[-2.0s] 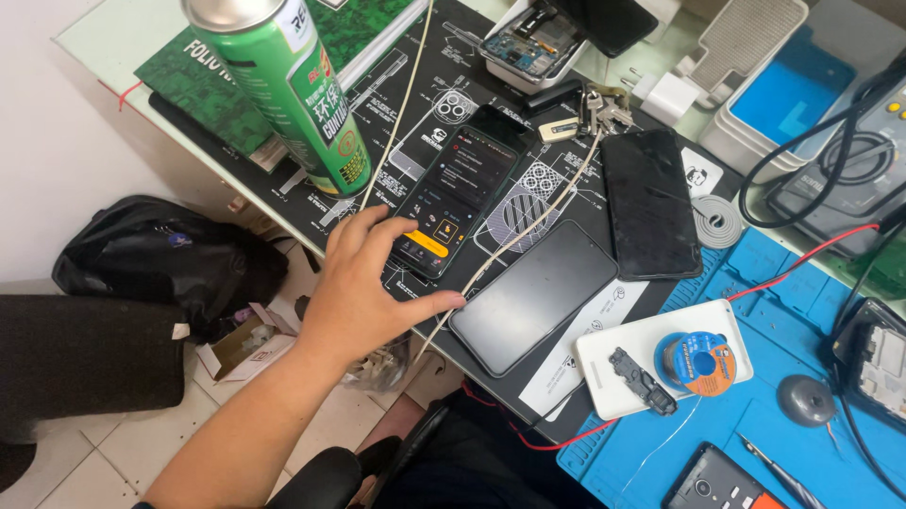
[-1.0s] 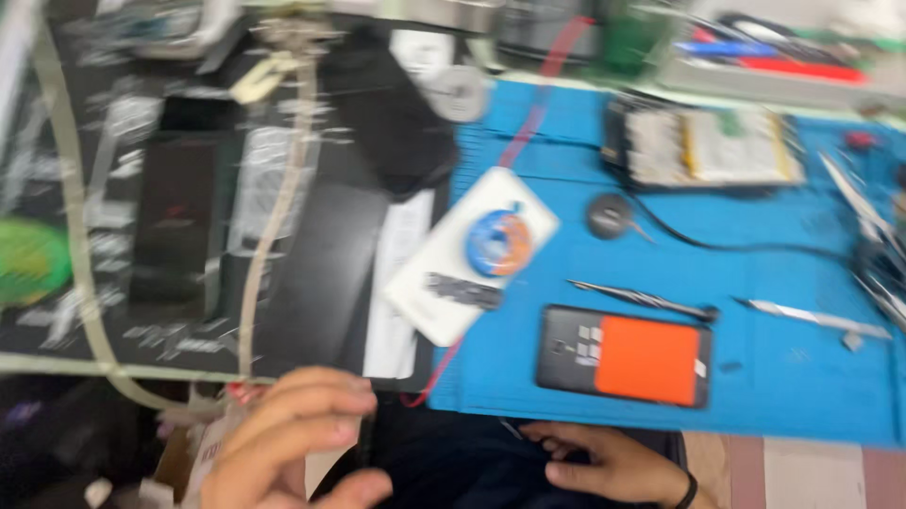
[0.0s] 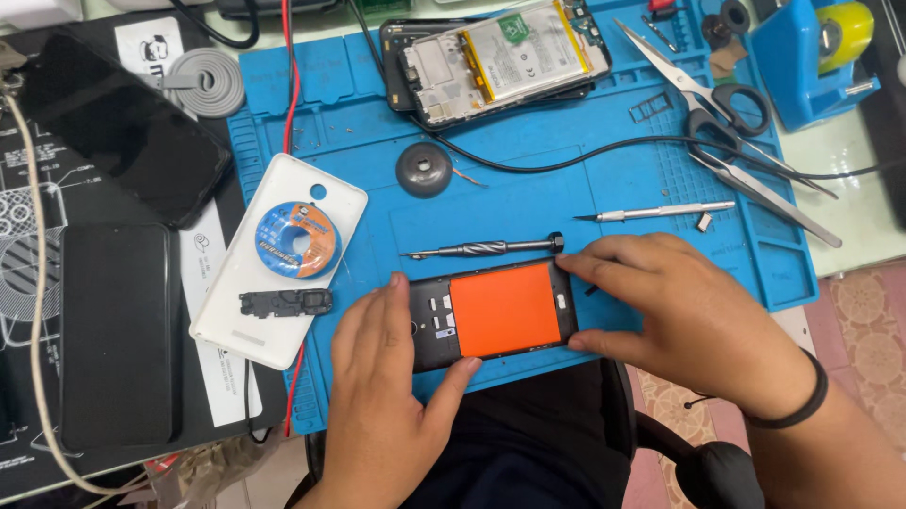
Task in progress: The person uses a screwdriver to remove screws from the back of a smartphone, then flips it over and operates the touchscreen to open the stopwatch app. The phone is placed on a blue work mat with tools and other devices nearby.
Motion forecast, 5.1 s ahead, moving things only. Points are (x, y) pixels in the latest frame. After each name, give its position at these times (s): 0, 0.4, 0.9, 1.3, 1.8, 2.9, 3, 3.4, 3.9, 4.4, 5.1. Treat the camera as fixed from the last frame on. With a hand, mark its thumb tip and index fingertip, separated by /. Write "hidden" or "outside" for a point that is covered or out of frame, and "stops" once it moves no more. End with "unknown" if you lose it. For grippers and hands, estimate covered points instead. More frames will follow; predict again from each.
black smartphone with orange battery: (488, 312) (490, 310) (485, 310) (485, 308) (481, 314) (453, 272) (451, 279) (454, 282) (454, 283) (461, 281) (462, 280)
left hand: (472, 365)/(392, 279) (472, 365)/(404, 280) (468, 369)/(415, 294) (471, 370)/(428, 302) (466, 377)/(428, 303) (539, 370)/(474, 227) (535, 367)/(470, 227) (525, 371)/(462, 232) (531, 378)/(472, 233) stops
right hand: (579, 346)/(562, 262) (578, 350)/(561, 265) (553, 375)/(545, 285) (552, 384)/(550, 293) (531, 368)/(526, 290) (537, 311)/(502, 258) (535, 305)/(511, 264) (526, 290)/(518, 266) (534, 295)/(527, 275) (535, 296)/(529, 276) (538, 295)/(535, 275)

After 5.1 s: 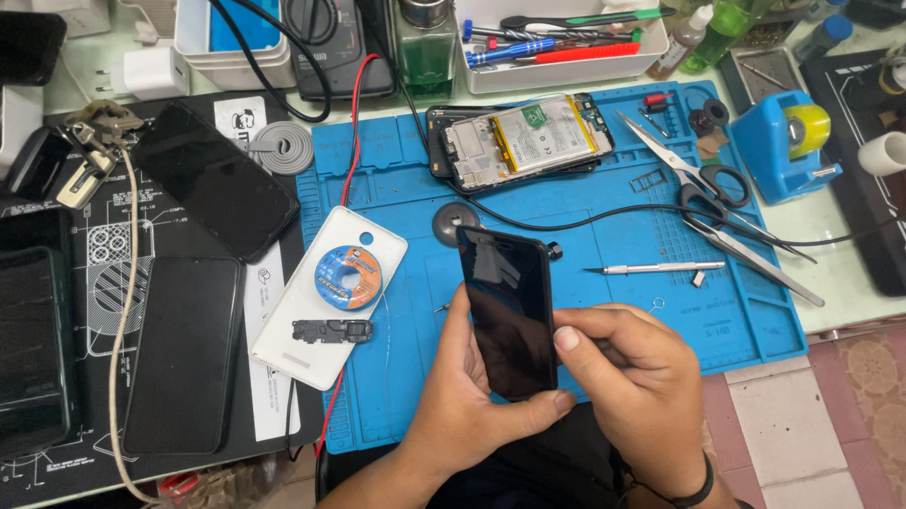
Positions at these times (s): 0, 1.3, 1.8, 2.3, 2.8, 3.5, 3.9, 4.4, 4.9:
black smartphone with orange battery: (508, 312) (556, 297) (552, 299) (627, 277) (627, 276) (559, 325) (498, 352) (489, 346) (486, 344)
silver precision screwdriver: (551, 253) (551, 253) (551, 253) (551, 253) (551, 253) (551, 253) (551, 253) (551, 253) (490, 282)
left hand: (565, 403)/(507, 279) (576, 388)/(504, 256) (577, 389)/(500, 257) (485, 357)/(460, 293) (492, 383)/(465, 336) (431, 393)/(402, 349) (471, 435)/(410, 351) (455, 405)/(433, 356) (549, 452)/(539, 371)
right hand: (564, 334)/(561, 317) (625, 317)/(619, 299) (613, 331)/(609, 300) (649, 313)/(641, 276) (651, 310)/(642, 278) (599, 354)/(600, 320) (528, 381)/(503, 355) (532, 400)/(492, 359) (531, 280)/(501, 261)

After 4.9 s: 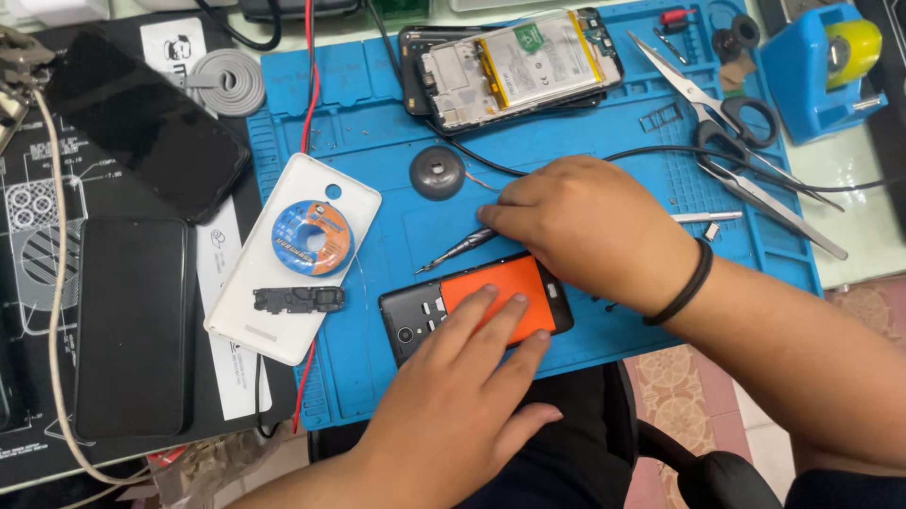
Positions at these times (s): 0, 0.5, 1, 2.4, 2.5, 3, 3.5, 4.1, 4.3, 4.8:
silver precision screwdriver: (478, 238) (534, 238) (670, 303) (609, 403) (608, 405) (593, 441) (561, 477) (404, 434) (395, 428) (413, 405)
left hand: (544, 421)/(534, 336) (541, 416)/(543, 324) (551, 406)/(533, 327) (530, 430)/(529, 414) (528, 433)/(527, 417) (520, 473)/(506, 456) (551, 503)/(555, 422) (392, 415)/(432, 418) (389, 409)/(431, 410) (405, 389)/(441, 389)
right hand: (526, 235)/(491, 214) (587, 252)/(572, 222) (714, 324)/(707, 290) (657, 414)/(637, 380) (654, 416)/(634, 382) (637, 443)/(614, 409) (618, 473)/(588, 437) (620, 313)/(620, 297) (614, 311)/(614, 293) (596, 344)/(582, 326)

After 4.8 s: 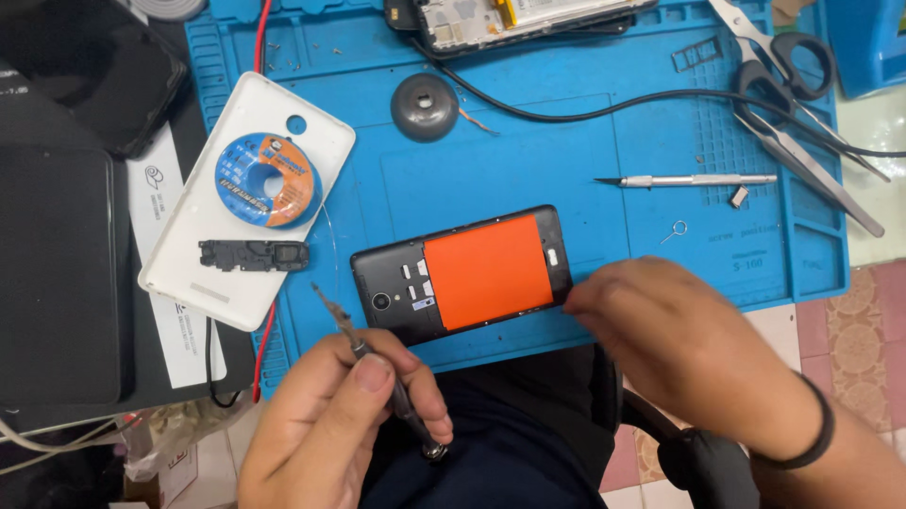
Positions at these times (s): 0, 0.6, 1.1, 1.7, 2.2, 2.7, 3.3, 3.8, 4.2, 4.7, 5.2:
black smartphone with orange battery: (462, 276) (462, 276) (462, 276) (462, 276) (492, 274) (554, 278) (534, 303) (507, 306) (506, 306) (504, 307) (494, 308)
silver precision screwdriver: (385, 375) (386, 339) (400, 338) (529, 333) (786, 322) (667, 361) (590, 336) (568, 325) (568, 328) (575, 330) (562, 334)
left hand: (369, 365)/(413, 364) (375, 330)/(417, 331) (391, 330)/(429, 330) (539, 354)/(554, 338) (536, 298)/(519, 219) (518, 302)/(526, 219) (518, 310)/(535, 220) (522, 320)/(534, 211) (519, 323)/(536, 207) (522, 322)/(537, 206) (527, 316)/(536, 204)
right hand: (590, 319)/(576, 299) (544, 311)/(550, 294) (544, 309)/(552, 295) (566, 402)/(577, 337) (792, 368)/(794, 344) (731, 393)/(716, 352) (636, 371)/(611, 335) (602, 377)/(634, 339) (599, 380)/(630, 342) (610, 374)/(620, 329) (605, 382)/(608, 337)

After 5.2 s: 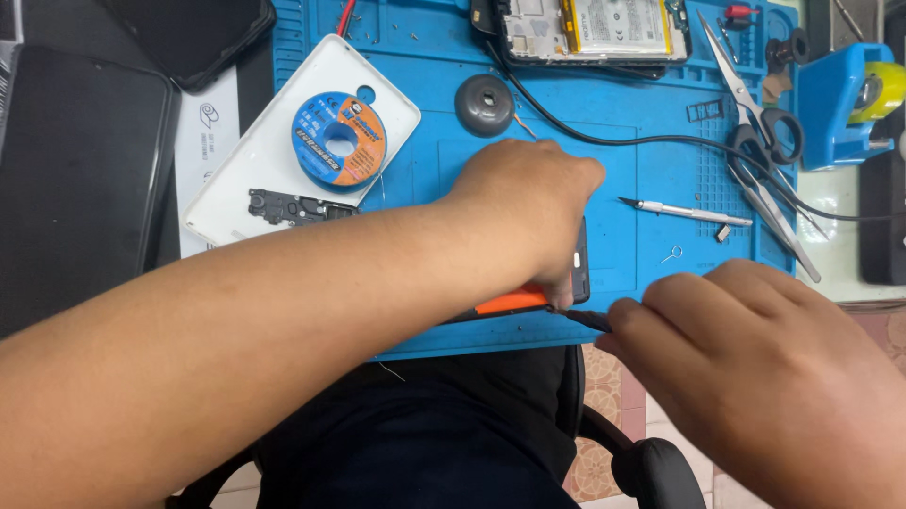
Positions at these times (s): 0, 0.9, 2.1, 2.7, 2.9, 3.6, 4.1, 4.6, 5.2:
black smartphone with orange battery: (515, 298) (498, 258) stops
silver precision screwdriver: (595, 321) (657, 346) (602, 370) (622, 384) (616, 384) (694, 322) (668, 214) hidden hidden
left hand: (552, 306)/(570, 207) (587, 358)/(585, 333) (528, 376)/(518, 360) (543, 401)/(529, 379) (544, 401)/(531, 380) (591, 371)/(591, 281) (584, 356)/(589, 263) (580, 358)/(584, 285) (549, 376)/(580, 287)
right hand: (630, 365)/(639, 325) (647, 362)/(652, 339) (609, 384)/(620, 361) (631, 405)/(646, 376) (625, 403)/(639, 374) (710, 348)/(729, 312) (682, 236)/(706, 210) (642, 228)/(657, 205) (653, 234)/(653, 200)

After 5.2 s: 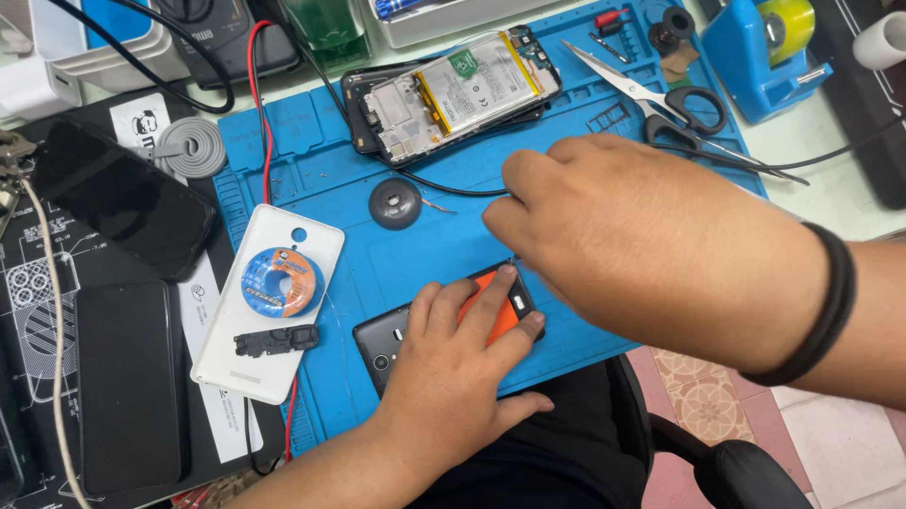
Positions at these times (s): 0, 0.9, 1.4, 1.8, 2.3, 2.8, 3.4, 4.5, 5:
black smartphone with orange battery: (449, 327) (433, 334) (433, 334) (433, 334) (433, 334) (433, 334) (486, 315) (481, 319) (477, 319)
silver precision screwdriver: hidden (549, 247) (595, 339) (587, 369) (584, 376) (597, 383) (534, 374) (497, 368) (481, 367)
left hand: (542, 416)/(538, 324) (522, 383)/(501, 336) (494, 396)/(487, 374) (497, 410)/(486, 392) (471, 418)/(460, 401) (486, 433)/(473, 402) (509, 350)/(476, 281) (486, 359)/(476, 283) (484, 361)/(473, 286)
right hand: (567, 264)/(555, 234) (570, 272)/(581, 234) (633, 328)/(643, 336) (634, 356)/(641, 352) (642, 373)/(643, 352) (647, 389)/(648, 353) (571, 394)/(568, 372) (561, 396)/(547, 371) (552, 397)/(543, 381)

